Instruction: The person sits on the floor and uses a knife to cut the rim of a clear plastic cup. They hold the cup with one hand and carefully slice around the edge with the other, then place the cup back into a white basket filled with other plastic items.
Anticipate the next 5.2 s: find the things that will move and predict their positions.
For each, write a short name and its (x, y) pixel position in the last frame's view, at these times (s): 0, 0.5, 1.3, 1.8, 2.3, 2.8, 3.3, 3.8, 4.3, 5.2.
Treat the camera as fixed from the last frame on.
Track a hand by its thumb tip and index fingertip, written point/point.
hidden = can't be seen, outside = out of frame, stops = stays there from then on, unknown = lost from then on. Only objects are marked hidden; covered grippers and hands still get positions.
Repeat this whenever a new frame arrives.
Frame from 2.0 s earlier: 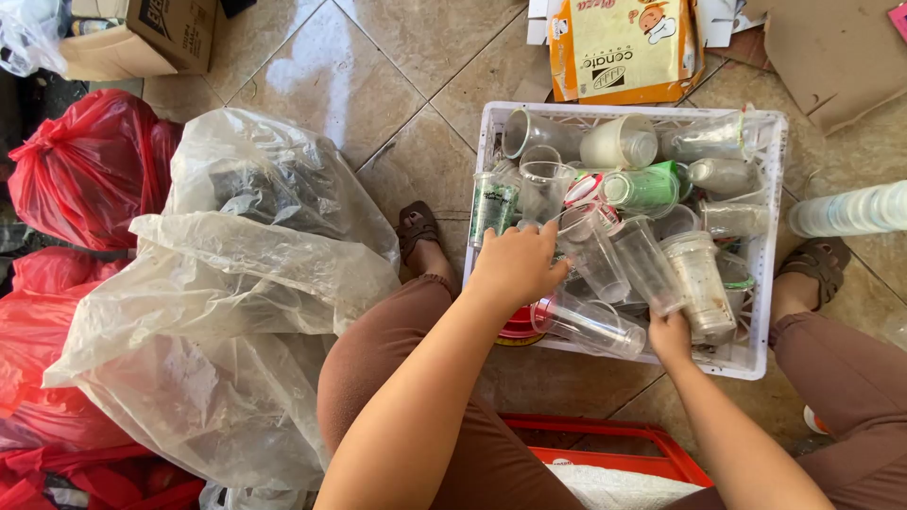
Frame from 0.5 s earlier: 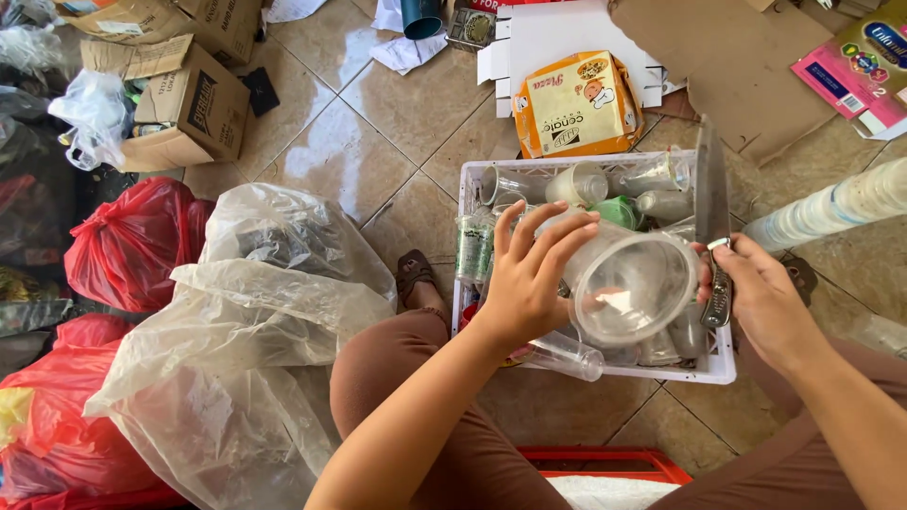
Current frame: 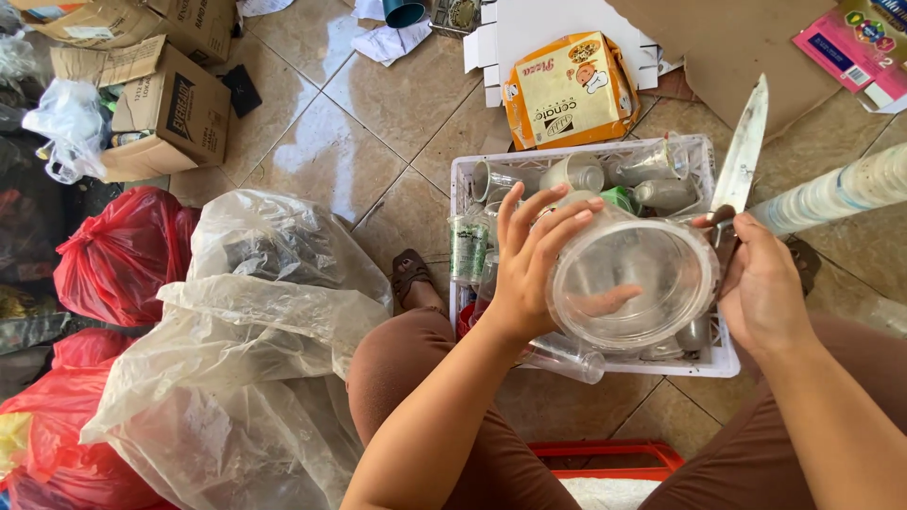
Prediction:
clear plastic cup: (624, 276) (613, 263) (600, 265) (614, 268) (658, 246) (655, 240) (644, 208) (581, 181) (592, 172) (604, 201)
knife with dark handle: (733, 191) (699, 226) (661, 223) (690, 212) (770, 196) (763, 208) (769, 177) (681, 219) (665, 232) (671, 240)
left hand: (636, 275)/(590, 215) (619, 323)/(608, 219) (600, 326)/(602, 255) (608, 319)/(593, 223) (389, 278)/(328, 279) (593, 303)/(559, 244) (607, 245)/(594, 235) (564, 236)/(553, 223) (560, 225)/(557, 215) (586, 241)/(592, 220)
right hand: (742, 222)/(706, 218) (716, 233)/(679, 224) (679, 236)/(639, 257) (673, 245)/(663, 237) (718, 232)/(722, 229) (707, 238)/(713, 235) (701, 206)/(708, 204) (684, 222)/(675, 230) (668, 229)/(658, 244) (675, 227)/(662, 240)

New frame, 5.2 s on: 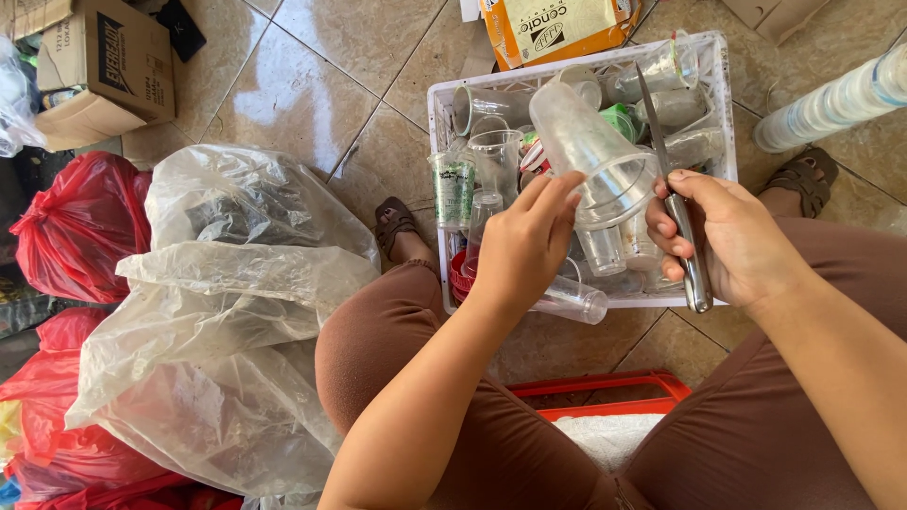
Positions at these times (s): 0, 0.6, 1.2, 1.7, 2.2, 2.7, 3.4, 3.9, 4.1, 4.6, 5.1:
clear plastic cup: (590, 153) (581, 150) (573, 163) (580, 165) (574, 168) (590, 170) (610, 167) (651, 123) (651, 124) (635, 119) (608, 92)
knife with dark handle: (672, 191) (670, 198) (670, 217) (674, 213) (672, 219) (686, 215) (707, 160) (757, 140) (760, 139) (748, 145) (689, 179)
left hand: (571, 204)/(577, 178) (548, 183)/(546, 158) (551, 186)/(557, 150) (579, 183)/(589, 153) (572, 173)/(582, 143) (590, 176)/(602, 146) (563, 158)/(575, 128) (567, 168)/(562, 150) (595, 185)/(593, 166) (592, 183)/(586, 182) (571, 167)/(564, 166)
right hand: (676, 174)/(662, 192) (673, 182)/(664, 191) (663, 183)/(655, 204) (666, 176)/(663, 199) (659, 179)/(655, 200) (674, 168)/(669, 190) (668, 177)/(670, 166) (709, 146)/(720, 140) (710, 146)/(720, 141) (692, 160)/(706, 154) (696, 152)/(683, 182)

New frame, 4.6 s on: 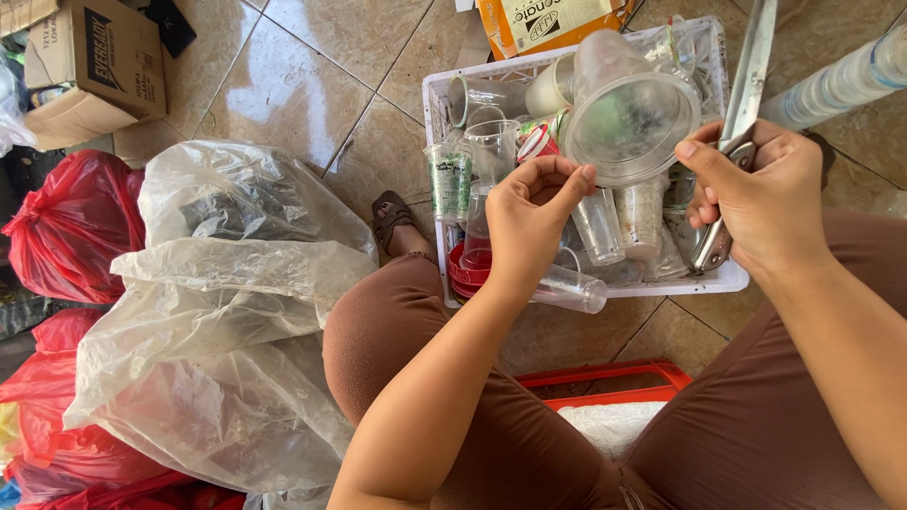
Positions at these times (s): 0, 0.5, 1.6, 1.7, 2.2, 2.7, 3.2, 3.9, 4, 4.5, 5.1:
clear plastic cup: (626, 111) (598, 84) (587, 104) (584, 110) (577, 105) (585, 104) (593, 110) (579, 107) (603, 110) (595, 109) (596, 117)
knife with dark handle: (740, 135) (682, 170) (682, 178) (682, 176) (679, 176) (680, 171) stops
left hand: (585, 176)/(579, 175) (564, 160)/(557, 160) (568, 182)/(563, 170) (572, 183)/(566, 175) (572, 177)/(561, 178) (568, 177)/(562, 169) (576, 173)/(559, 175) (568, 176)/(563, 165) (571, 182)/(568, 167) (564, 176)/(553, 166) (570, 190)/(565, 173)
right hand: (685, 150)/(698, 144) (688, 142)/(677, 173) (678, 145)/(674, 173) (678, 145)/(673, 172) (676, 142)/(669, 170) (678, 137)/(673, 164) (682, 131)/(675, 160) (677, 136)/(669, 165) (686, 131)/(677, 161) (679, 135)/(670, 163) (679, 137)/(672, 165)

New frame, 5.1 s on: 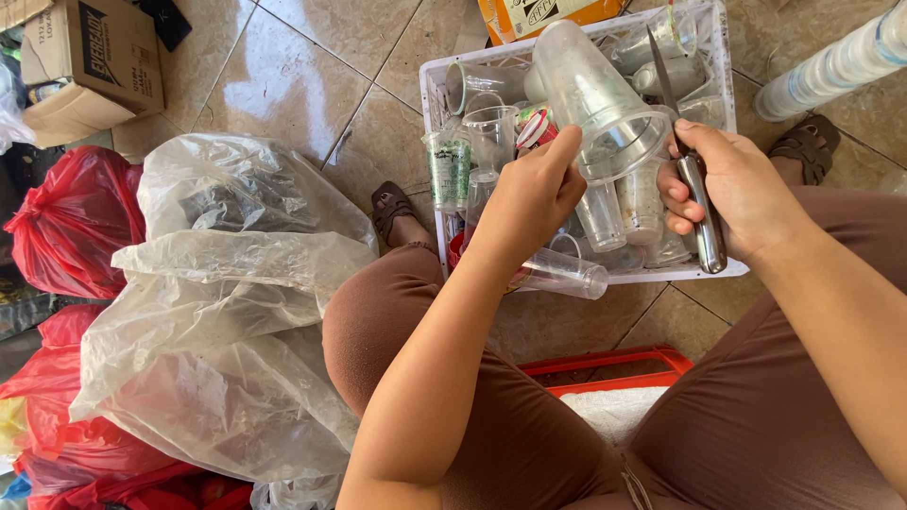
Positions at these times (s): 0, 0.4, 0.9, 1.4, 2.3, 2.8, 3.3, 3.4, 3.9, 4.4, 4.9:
clear plastic cup: (598, 102) (595, 103) (581, 103) (601, 118) (593, 126) (572, 117) (593, 137) (590, 141) (570, 142) (585, 156) (568, 142)
knife with dark handle: (685, 153) (684, 154) (678, 157) (678, 153) (667, 160) (660, 167) (665, 159) (663, 159) (653, 174) stops
left hand: (571, 179)/(566, 161) (573, 153)/(557, 155) (571, 156)/(561, 151) (570, 156)/(556, 152) (560, 155)/(546, 153) (540, 141)/(544, 114) (564, 154)/(567, 137) (558, 148)/(558, 134) (541, 150)/(545, 122) (560, 149)/(551, 153) (542, 168)/(555, 134)
right hand: (683, 122)/(676, 151) (683, 120)/(676, 151) (678, 124)/(669, 152) (677, 123)/(667, 151) (663, 135)/(659, 160) (655, 144)/(646, 168) (664, 134)/(660, 162) (659, 136)/(652, 163) (648, 151)/(639, 175) (652, 146)/(636, 169) (647, 156)/(633, 175)

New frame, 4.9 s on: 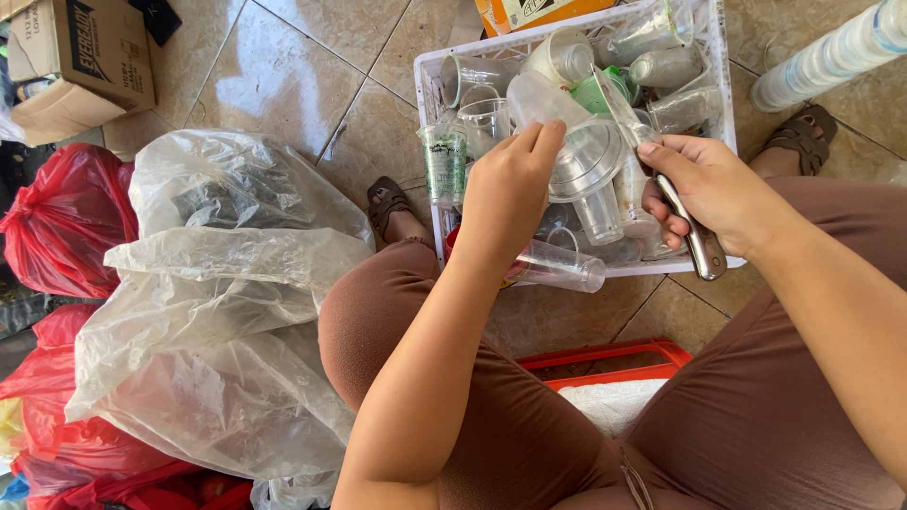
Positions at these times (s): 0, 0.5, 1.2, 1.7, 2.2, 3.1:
clear plastic cup: (567, 136) (576, 165) (567, 171) (574, 172) (567, 164) (573, 169)
left hand: (541, 163)/(554, 128) (565, 148)/(560, 144) (570, 136)/(562, 137) (597, 150)/(589, 145) (589, 147)/(584, 144) (610, 162)/(606, 153)
right hand: (646, 149)/(633, 169) (641, 150)/(632, 175) (641, 160)/(638, 185) (641, 153)/(631, 181) stops

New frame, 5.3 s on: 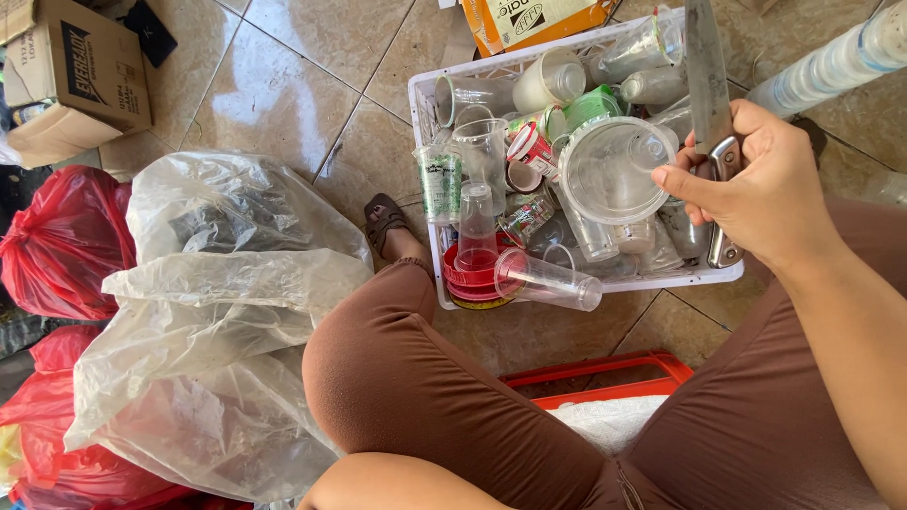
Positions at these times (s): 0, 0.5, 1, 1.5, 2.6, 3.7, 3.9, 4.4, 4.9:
clear plastic cup: (618, 170) (620, 170) (609, 171) (619, 140) (594, 146) (597, 145) (594, 149) (559, 116) (555, 117)
knife with dark handle: (713, 135) (718, 130) (701, 131) (722, 128) (719, 135) (705, 139) (698, 141) (662, 165) (652, 180)
right hand: (659, 180)/(688, 150) (661, 181)/(688, 148) (649, 180)/(676, 153) (665, 163)/(697, 139) (668, 173)/(684, 144) (662, 169)/(669, 161) (658, 174)/(664, 164) (667, 148)/(653, 169) (653, 152)/(643, 180)

